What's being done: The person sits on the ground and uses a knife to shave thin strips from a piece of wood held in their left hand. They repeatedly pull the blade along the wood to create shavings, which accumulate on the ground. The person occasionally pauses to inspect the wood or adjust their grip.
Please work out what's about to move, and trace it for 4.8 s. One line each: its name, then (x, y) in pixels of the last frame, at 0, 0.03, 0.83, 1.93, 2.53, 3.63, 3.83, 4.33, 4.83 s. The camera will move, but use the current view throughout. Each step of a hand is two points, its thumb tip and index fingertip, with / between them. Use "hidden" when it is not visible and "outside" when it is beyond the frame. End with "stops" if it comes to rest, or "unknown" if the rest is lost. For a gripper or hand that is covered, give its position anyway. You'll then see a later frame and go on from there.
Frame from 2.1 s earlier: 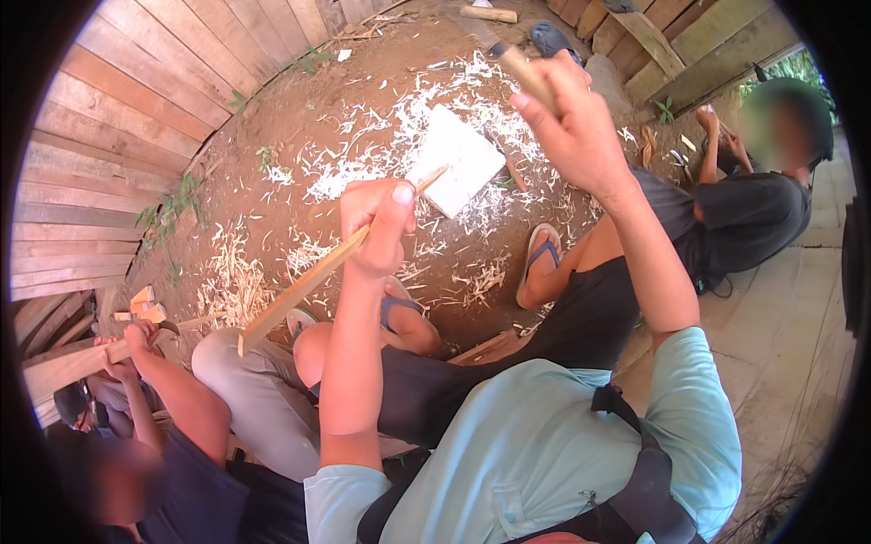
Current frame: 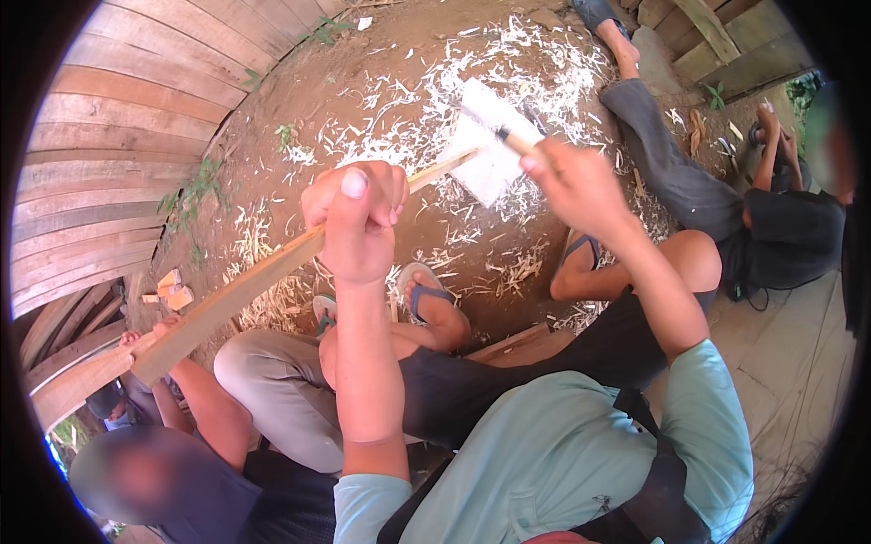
long flat wooden slat: (302, 248) (302, 249) (295, 242) (292, 222) (313, 254) (407, 202) (412, 199) stops
curved knife with wooden handle: (504, 135) (518, 117) (610, 110) (521, 149) (520, 114) (495, 170) (499, 178) (466, 182) (500, 171)
left hand: (349, 177)/(369, 227) (348, 179)/(369, 228) (328, 167)/(366, 215) (317, 153)/(355, 204) (347, 179)/(375, 233) (310, 220)/(349, 259) (310, 222)/(350, 266) (304, 221)/(348, 260) (310, 224)/(356, 262)
right hand: (528, 165)/(546, 169) (536, 157)/(547, 161) (589, 158)/(586, 151) (528, 172)/(537, 171) (539, 141)/(549, 145) (518, 194)/(517, 177) (512, 201)/(517, 190) (498, 206)/(503, 195) (504, 191)/(513, 188)

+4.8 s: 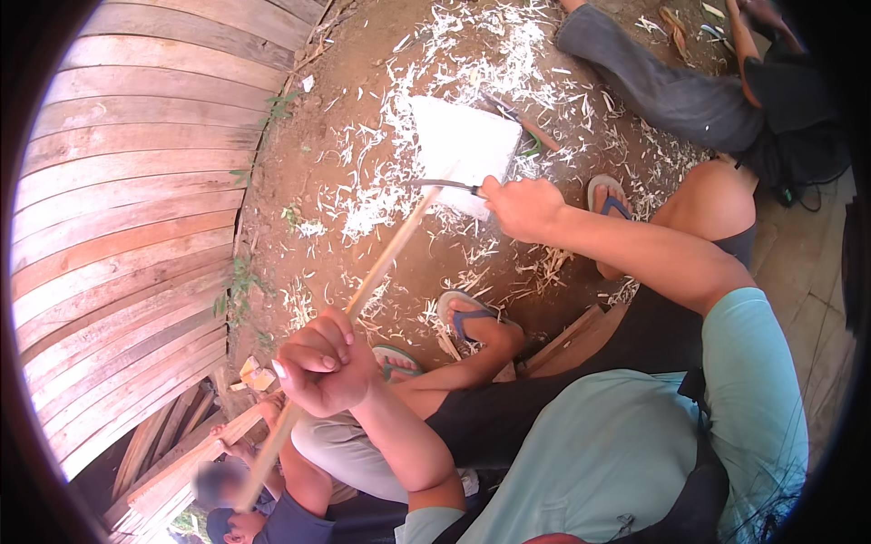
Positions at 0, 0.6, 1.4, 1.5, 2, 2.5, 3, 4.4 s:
long flat wooden slat: (357, 305) (359, 303) (356, 302) (351, 298) (344, 290) (348, 276) (370, 256) (331, 335)
curved knife with wooden handle: (471, 189) (488, 175) (433, 148) (454, 170) (454, 154) (480, 175) (439, 169) (459, 99)
left hand: (275, 364)/(325, 374) (280, 366)/(327, 373) (280, 362)/(326, 367) (272, 356)/(319, 362) (255, 343)/(302, 355) (273, 302)/(304, 289) (324, 263)/(346, 259) (379, 269)/(372, 253)
right hand: (483, 209)/(493, 199) (490, 196)/(494, 185) (460, 179)/(461, 161) (472, 187)/(478, 174) (472, 177)/(489, 168) (513, 197)/(514, 177) (471, 195)/(471, 174) (482, 155)/(496, 148)

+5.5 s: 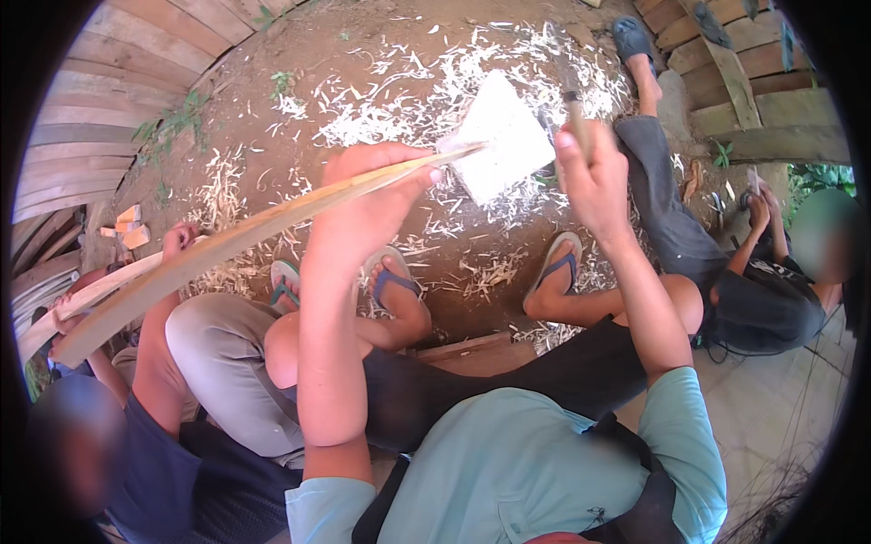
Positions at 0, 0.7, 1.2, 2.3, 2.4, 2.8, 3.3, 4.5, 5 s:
long flat wooden slat: (310, 204) (331, 198) (283, 160) (486, 100) (489, 96) (471, 93) (435, 76) (414, 68) (466, 78)
curved knife with wooden handle: (572, 98) (588, 116) (588, 129) (532, 177) (529, 171) (515, 160) (507, 178) (576, 89) (504, 164)
left hand: (435, 174)/(428, 158) (424, 177)/(419, 166) (441, 148)/(432, 144) (475, 170)/(462, 160) (482, 161)/(464, 159) (462, 145)/(438, 149) (452, 124)/(427, 150) (461, 119)/(448, 124) (469, 126)/(449, 125)
right hand: (557, 149)/(550, 148) (574, 141)/(570, 154) (564, 145)/(562, 157) (526, 181)/(530, 194) (531, 175)/(529, 184) (533, 170)/(523, 173) (526, 196)/(534, 209) (540, 134)/(537, 131) (507, 190)/(512, 183)

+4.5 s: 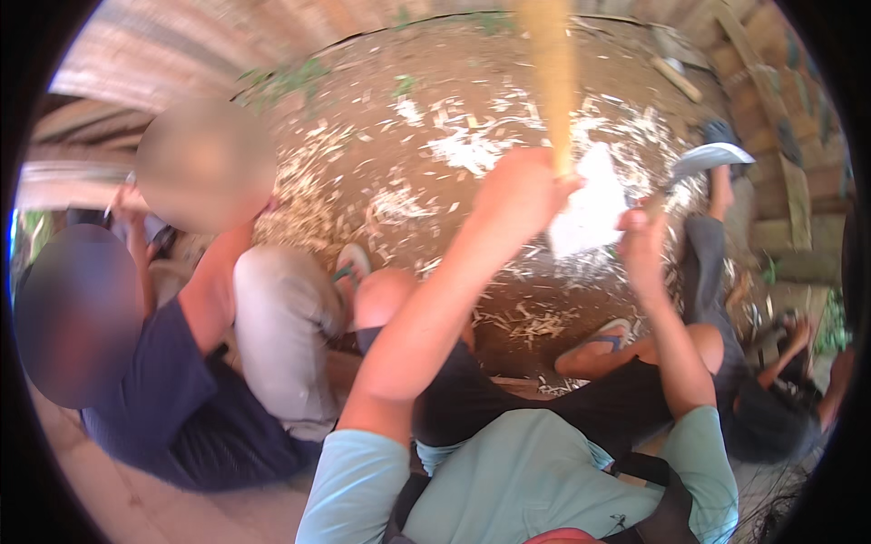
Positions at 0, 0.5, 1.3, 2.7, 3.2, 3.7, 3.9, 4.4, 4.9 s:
long flat wooden slat: (559, 129) (595, 153) (621, 161) (500, 124) (491, 129) (495, 131) (519, 106) (478, 151) (467, 132)
curved knife with wooden handle: (667, 188) (586, 233) (612, 247) (650, 238) (699, 209) (594, 241) (615, 227) (589, 244) (729, 266)
left hand: (583, 185)/(569, 184) (586, 193)/(569, 186) (598, 197)/(586, 192) (585, 196)/(579, 185) (581, 192)/(569, 181) (583, 177)/(576, 160) (586, 162)/(583, 156) (565, 168)/(568, 175) (520, 106)/(488, 167)
right hand: (628, 217)/(625, 213) (582, 255)/(587, 251) (627, 266)/(630, 251) (621, 251)/(629, 245) (677, 244)/(679, 234) (601, 271)/(612, 268) (625, 251)/(634, 249) (594, 273)/(602, 275) (654, 239)/(650, 235)

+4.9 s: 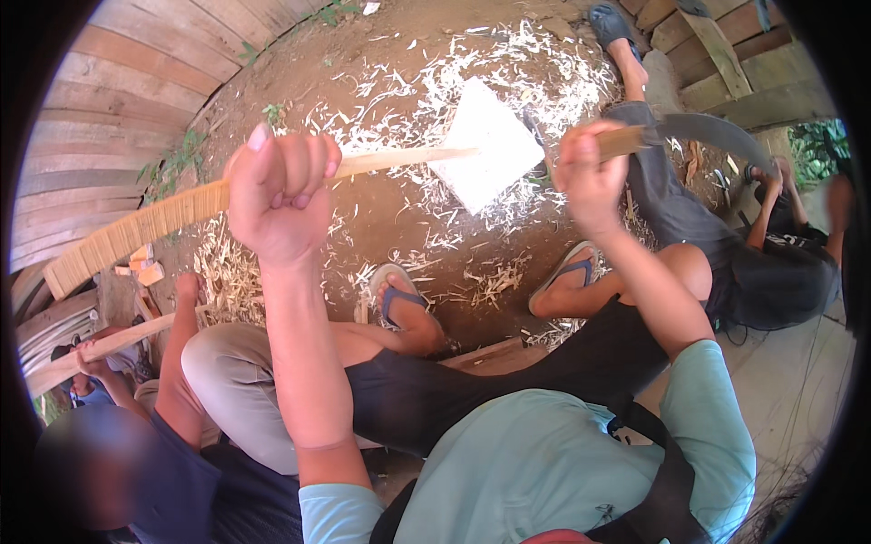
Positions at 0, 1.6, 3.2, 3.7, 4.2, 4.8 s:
long flat wooden slat: (218, 199) (337, 175) (370, 166) (238, 204) (230, 226) (282, 160)
curved knife with wooden handle: (653, 135) (495, 164) (506, 162) (504, 158) (490, 145) (509, 176)
left hand: (246, 138)/(267, 207) (224, 142)/(261, 210) (257, 129)/(286, 194) (283, 127)/(313, 191) (266, 144)/(294, 214) (331, 111)/(366, 157)
right hand: (547, 148)/(544, 145) (516, 183)/(531, 181) (529, 186)/(510, 161) (533, 178)/(527, 154) (519, 166)/(525, 158) (518, 202)/(517, 180)

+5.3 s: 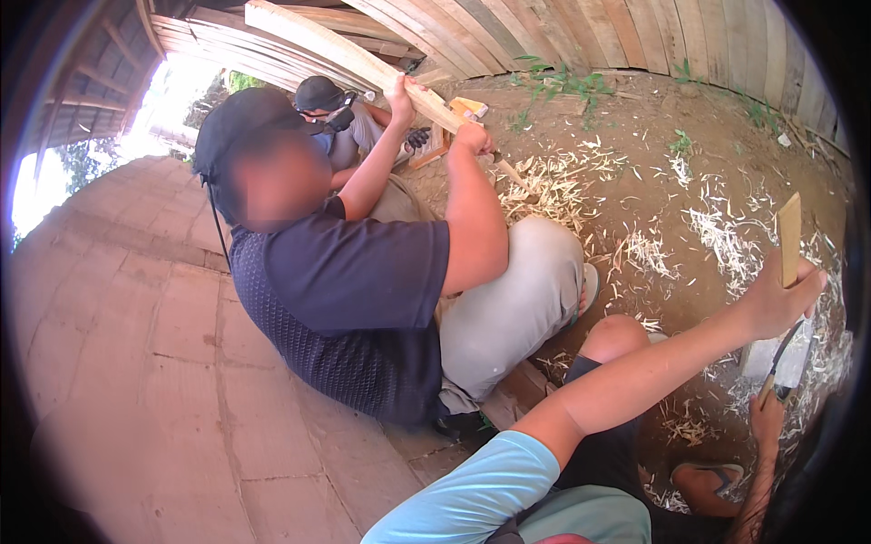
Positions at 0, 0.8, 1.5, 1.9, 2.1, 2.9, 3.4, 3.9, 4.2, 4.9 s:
long flat wooden slat: (789, 258) (800, 272) (797, 219) (801, 213) (811, 219) (778, 243) (771, 249) (778, 327) (785, 348) (792, 352)
curved knife with wooden handle: (772, 374) (765, 380) (825, 374) (838, 356) hidden (835, 321) (835, 328) (811, 385) hidden (786, 363)
left hand: (819, 273)/(797, 313) (824, 283)/(804, 317) (808, 252)/(802, 253) (810, 245)/(803, 241) (823, 250)/(813, 238) (804, 261)/(788, 285) (807, 268)/(788, 287) (811, 349)/(779, 352) (813, 376)/(782, 365) (817, 358)/(795, 368)
right hand: (757, 398)/(767, 399) (749, 408)/(760, 407) (824, 395)/(830, 389) unknown

